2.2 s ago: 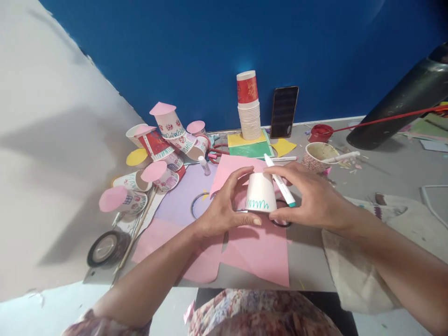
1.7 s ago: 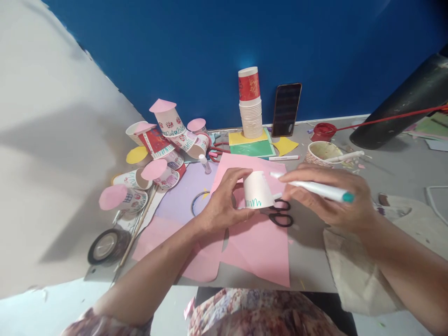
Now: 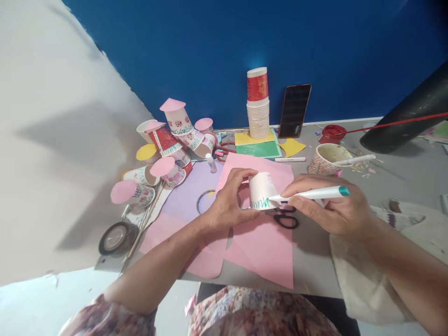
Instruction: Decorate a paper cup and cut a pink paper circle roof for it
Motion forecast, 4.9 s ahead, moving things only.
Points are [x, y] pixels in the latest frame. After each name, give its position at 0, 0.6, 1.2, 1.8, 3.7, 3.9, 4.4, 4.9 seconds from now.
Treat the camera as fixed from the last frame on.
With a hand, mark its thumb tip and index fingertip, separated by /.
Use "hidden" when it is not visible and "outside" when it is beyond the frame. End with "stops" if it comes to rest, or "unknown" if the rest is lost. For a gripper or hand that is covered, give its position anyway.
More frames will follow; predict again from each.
white paper cup with teal and pink drawings: [263, 190] [261, 187] [261, 184] [262, 181] [259, 186] [253, 182] [260, 184] [261, 185]
white marker with teal end: [311, 194] [320, 193] [327, 183] [331, 177] hidden hidden [329, 187] [323, 192]
left hand: [263, 213]/[259, 176] [267, 213]/[255, 172] [266, 211]/[248, 173] [265, 208]/[250, 170] [265, 223]/[253, 171] [265, 208]/[248, 169] [261, 204]/[251, 171] [265, 207]/[254, 171]
right hand: [292, 198]/[285, 203] [296, 196]/[290, 200] [306, 185]/[298, 192] [311, 180]/[300, 182] unknown

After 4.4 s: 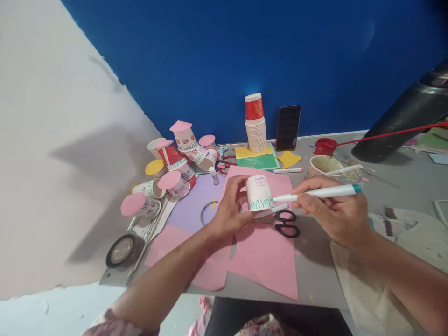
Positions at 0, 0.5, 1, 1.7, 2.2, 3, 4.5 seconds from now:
white paper cup with teal and pink drawings: [260, 193] [261, 195] [263, 200] [269, 196] [271, 196] [264, 198] [247, 182]
white marker with teal end: [319, 193] [316, 198] [297, 189] [292, 185] [293, 185] [294, 183] [273, 190]
left hand: [262, 213]/[251, 181] [266, 215]/[254, 182] [268, 220]/[253, 178] [270, 223]/[261, 180] [272, 227]/[259, 178] [263, 215]/[258, 182] [250, 194]/[238, 171]
right hand: [295, 193]/[295, 199] [292, 200]/[290, 205] [277, 209]/[275, 181] [278, 215]/[273, 176] [279, 216]/[275, 175] [279, 205]/[274, 173] [278, 200]/[273, 208]

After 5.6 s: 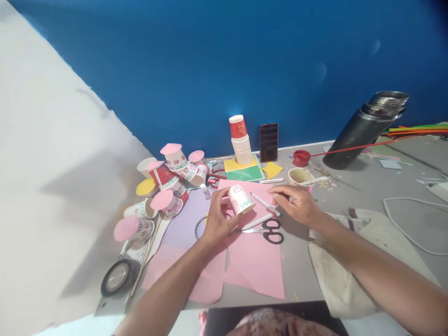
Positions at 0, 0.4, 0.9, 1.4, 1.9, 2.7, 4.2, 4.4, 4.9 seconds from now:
white paper cup with teal and pink drawings: [241, 200] [238, 199] [232, 193] [234, 193] [236, 198] stops
white marker with red tip: [316, 181] [316, 181] [316, 181] [314, 180] [311, 179] [323, 165] [322, 174] [324, 172] [331, 164]
left hand: [240, 213]/[233, 190] [239, 211]/[230, 188] [236, 205]/[221, 185] [234, 202]/[222, 185] [237, 205]/[225, 188] [239, 199]/[224, 188] [237, 205]/[226, 188] stops
right hand: [276, 193]/[267, 196] [268, 202]/[267, 208] [262, 225]/[260, 222] [296, 175]/[291, 181] [314, 180]/[312, 175] [333, 159]/[333, 165] [327, 171]/[328, 173] [331, 166]/[329, 169] [329, 159]/[336, 165]

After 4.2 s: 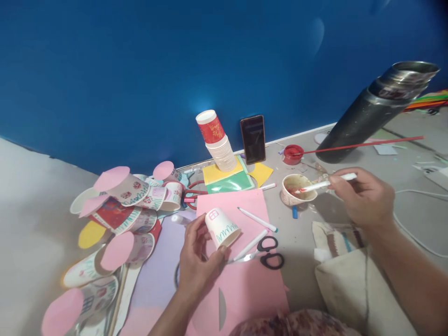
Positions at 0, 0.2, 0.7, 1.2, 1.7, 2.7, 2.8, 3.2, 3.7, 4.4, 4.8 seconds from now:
white paper cup with teal and pink drawings: [222, 230] [222, 229] [223, 229] [219, 236] [220, 240] [221, 240] [221, 240] [222, 238] [223, 237] [225, 233] [228, 232]
white marker with red tip: [325, 184] [327, 181] [340, 176] [296, 226] [267, 255] [267, 252] [267, 252] [269, 249] [270, 247] [275, 242] [279, 236]
left hand: [225, 243]/[208, 216] [224, 242]/[208, 216] [225, 243]/[207, 216] [234, 250]/[210, 222] [236, 255]/[211, 223] [236, 254]/[213, 224] [236, 254]/[213, 224] [237, 252]/[214, 224] [234, 251]/[213, 226] [231, 251]/[211, 224] [233, 250]/[212, 221]
right hand: [330, 179]/[331, 181] [335, 173]/[332, 175] [337, 169]/[342, 172] [293, 220]/[296, 218] [261, 253]/[259, 257] [263, 248]/[261, 253] [263, 248]/[262, 253] [265, 245]/[264, 250] [266, 242]/[266, 248] [271, 238]/[272, 243] [275, 232]/[274, 236]

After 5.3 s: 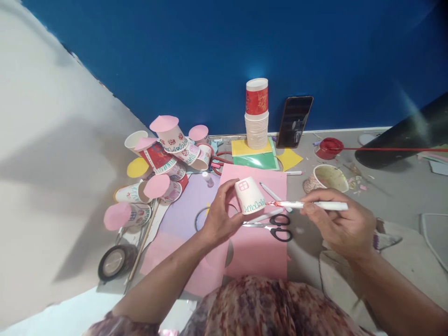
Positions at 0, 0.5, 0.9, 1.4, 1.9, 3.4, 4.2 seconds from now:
white paper cup with teal and pink drawings: [249, 196] [249, 197] [248, 194] [249, 195] [256, 205] [250, 203] [251, 203]
white marker with red tip: [308, 205] [310, 203] [313, 200] [309, 200] [287, 183] [298, 226] [303, 220]
left hand: [253, 214]/[237, 182] [256, 215]/[238, 183] [257, 213]/[237, 184] [256, 213]/[237, 184] [262, 235]/[246, 189] [257, 224]/[246, 188] [258, 223]/[245, 189]
right hand: [304, 202]/[301, 205] [306, 199]/[303, 203] [310, 197]/[307, 201] [310, 196]/[306, 201] [275, 231]/[278, 187] [294, 228]/[285, 227] [299, 218]/[292, 223]

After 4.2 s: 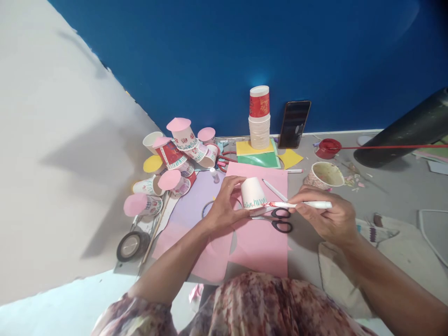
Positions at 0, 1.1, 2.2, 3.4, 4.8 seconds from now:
white marker with red tip: [298, 204] [304, 201] [315, 198] stops
right hand: [295, 203]/[289, 207] [301, 198]/[296, 203] [309, 194]/[303, 201] [314, 194]/[306, 200] [315, 194]/[310, 201]

